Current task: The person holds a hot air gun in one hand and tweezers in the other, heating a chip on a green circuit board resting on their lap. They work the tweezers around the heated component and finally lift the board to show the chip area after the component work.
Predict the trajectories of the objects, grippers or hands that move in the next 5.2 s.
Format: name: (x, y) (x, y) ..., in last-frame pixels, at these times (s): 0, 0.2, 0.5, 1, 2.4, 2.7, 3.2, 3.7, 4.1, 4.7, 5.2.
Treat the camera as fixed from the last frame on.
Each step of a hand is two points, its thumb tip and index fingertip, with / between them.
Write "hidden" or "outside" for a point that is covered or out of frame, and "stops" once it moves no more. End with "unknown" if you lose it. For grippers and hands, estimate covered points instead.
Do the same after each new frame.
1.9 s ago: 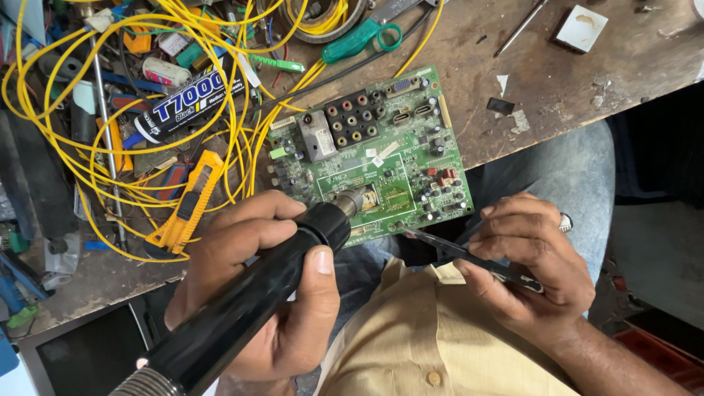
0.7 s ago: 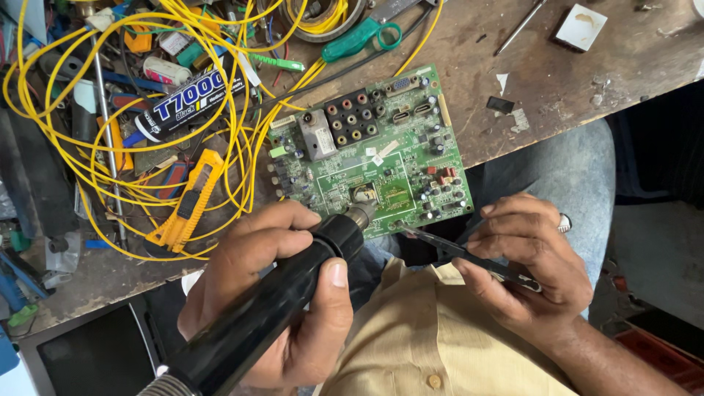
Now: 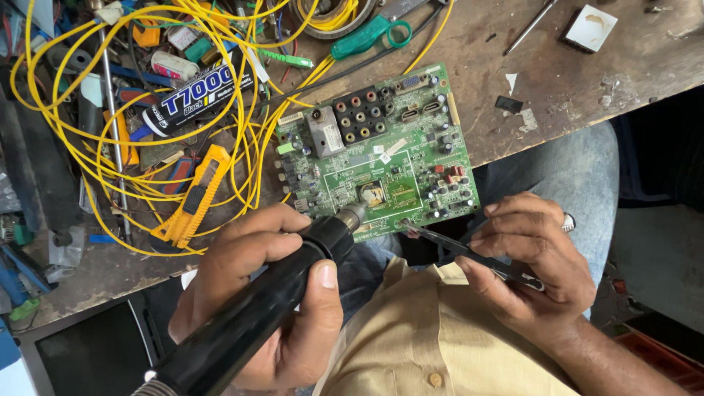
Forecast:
black hot air gun: (255, 309) (251, 306) (246, 300) (246, 292) (270, 298) (273, 305) (275, 309) (269, 314) (260, 315) (253, 311) (246, 301)
left hand: (329, 259)/(281, 234) (324, 253)/(278, 229) (319, 244)/(276, 225) (322, 236)/(279, 215) (345, 246)/(298, 219) (348, 250)/(300, 224) (349, 257)/(302, 232) (342, 262)/(297, 237) (333, 265)/(287, 241) (326, 260)/(279, 235) (317, 244)/(273, 223)

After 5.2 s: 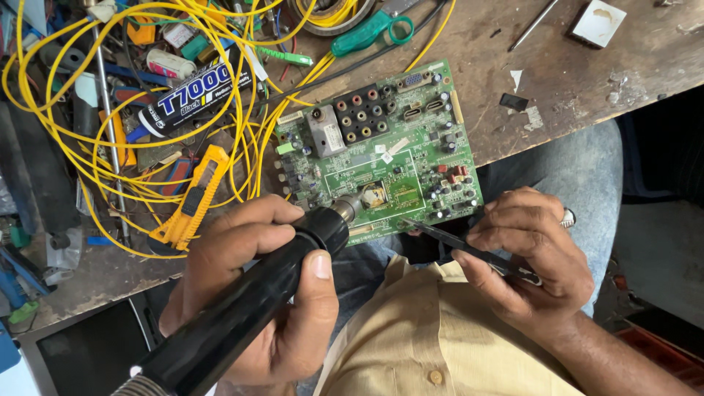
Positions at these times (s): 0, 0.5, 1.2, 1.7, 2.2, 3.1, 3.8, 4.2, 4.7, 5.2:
black hot air gun: (246, 305) (243, 299) (258, 292) (264, 290) (273, 298) (276, 307) (276, 308) (274, 310) (270, 310) (269, 310)
black tweezers: (471, 251) (470, 251) (469, 252) (467, 251) (465, 249) (454, 235) (453, 235) (450, 235) stops
left hand: (319, 246)/(273, 225) (320, 241)/(274, 219) (335, 235)/(288, 214) (343, 234)/(298, 213) (350, 248)/(301, 219) (350, 256)/(302, 228) (351, 256)/(303, 229) (349, 260)/(302, 233) (343, 263)/(298, 234) (343, 263)/(296, 234)
right hand: (458, 252)/(479, 240) (457, 252)/(479, 239) (455, 252)/(477, 240) (454, 252)/(476, 241) (453, 251)/(474, 240) (445, 241)/(467, 232) (442, 239)/(463, 227) (438, 240)/(460, 223) stops

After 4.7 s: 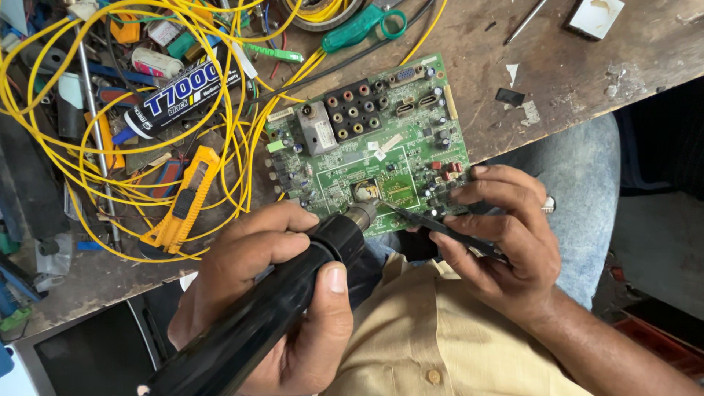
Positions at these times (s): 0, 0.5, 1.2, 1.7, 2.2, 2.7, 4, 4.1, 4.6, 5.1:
black hot air gun: (263, 315) (262, 315) (251, 316) (253, 319) (242, 320) (245, 319) (254, 307) (253, 305) (248, 300) (248, 296)
left hand: (337, 265)/(291, 237) (337, 265)/(289, 237) (327, 268)/(277, 240) (331, 269)/(283, 242) (320, 272)/(272, 247) (323, 273)/(276, 245) (329, 263)/(276, 230) (327, 261)/(276, 229) (324, 254)/(272, 222) (324, 248)/(271, 216)

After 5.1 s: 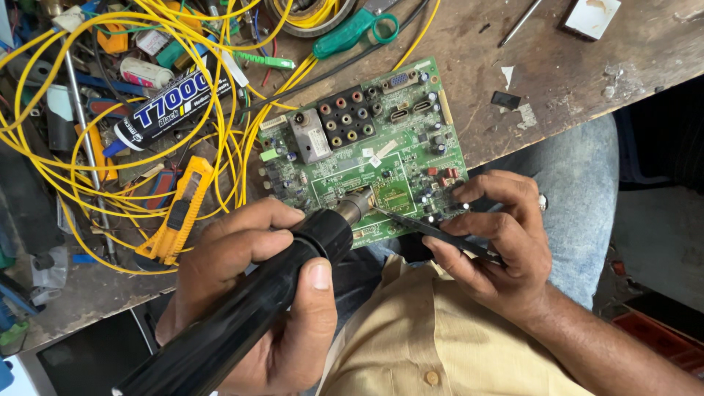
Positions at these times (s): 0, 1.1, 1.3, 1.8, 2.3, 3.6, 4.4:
black hot air gun: (244, 310) (236, 327) stops
left hand: (321, 258)/(265, 228) (312, 280)/(263, 253) (308, 282)/(259, 256) (306, 284)/(257, 256) (311, 284)/(261, 260) (307, 287)/(257, 261) (305, 288)/(256, 262)
right hand: (427, 240)/(453, 227) (431, 236)/(455, 224) (431, 237)/(455, 225) (433, 238)/(456, 225) (434, 240)/(456, 224) (440, 233)/(459, 226) (440, 234)/(462, 233)

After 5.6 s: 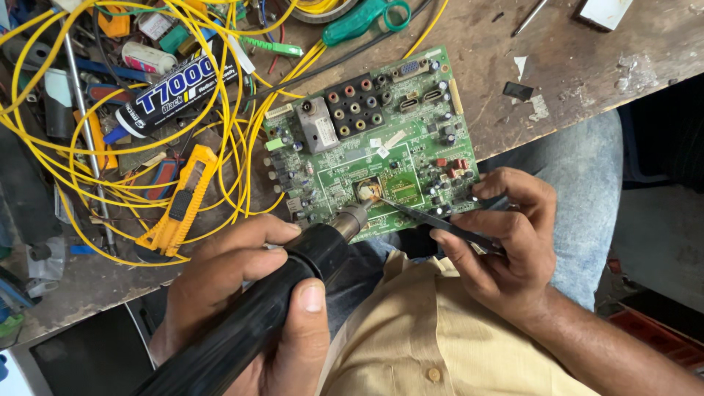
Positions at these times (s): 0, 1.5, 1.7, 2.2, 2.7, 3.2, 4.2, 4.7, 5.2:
black hot air gun: (245, 321) (245, 298) (246, 298) (244, 298) (244, 297) stops
left hand: (315, 280)/(261, 253) (312, 266)/(261, 233) (311, 266)/(259, 233) (311, 266)/(258, 233) (313, 266)/(257, 232) (314, 263)/(262, 231) (312, 264)/(258, 228) stops

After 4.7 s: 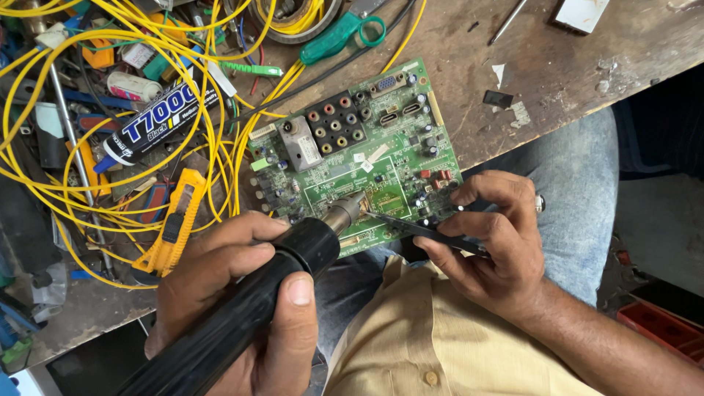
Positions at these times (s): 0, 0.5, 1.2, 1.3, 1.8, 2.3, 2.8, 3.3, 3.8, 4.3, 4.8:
black hot air gun: (235, 315) (236, 314) (226, 335) (227, 337) (229, 335) (229, 334) (224, 336) (223, 338) (222, 340) (220, 346) (225, 342)
black tweezers: (428, 233) (429, 233) (430, 231) (430, 231) (431, 231) (431, 230) (431, 230) (433, 230) (436, 231) (445, 231) (438, 229)
left hand: (304, 280)/(246, 249) (306, 279)/(247, 248) (289, 302)/(236, 272) (290, 303)/(236, 274) (292, 296)/(239, 271) (292, 295)/(239, 270) (289, 295)/(237, 272) (288, 298)/(233, 274) (286, 299)/(230, 274) (282, 309)/(224, 280) (290, 304)/(235, 277)
right hand: (417, 240)/(452, 226) (417, 240)/(450, 227) (421, 238)/(452, 224) (421, 238)/(452, 224) (421, 237)/(454, 222) (421, 239)/(453, 224) (422, 240)/(453, 224) (425, 240)/(454, 226) (426, 240)/(457, 226) (437, 241)/(466, 224) (426, 240)/(459, 222)

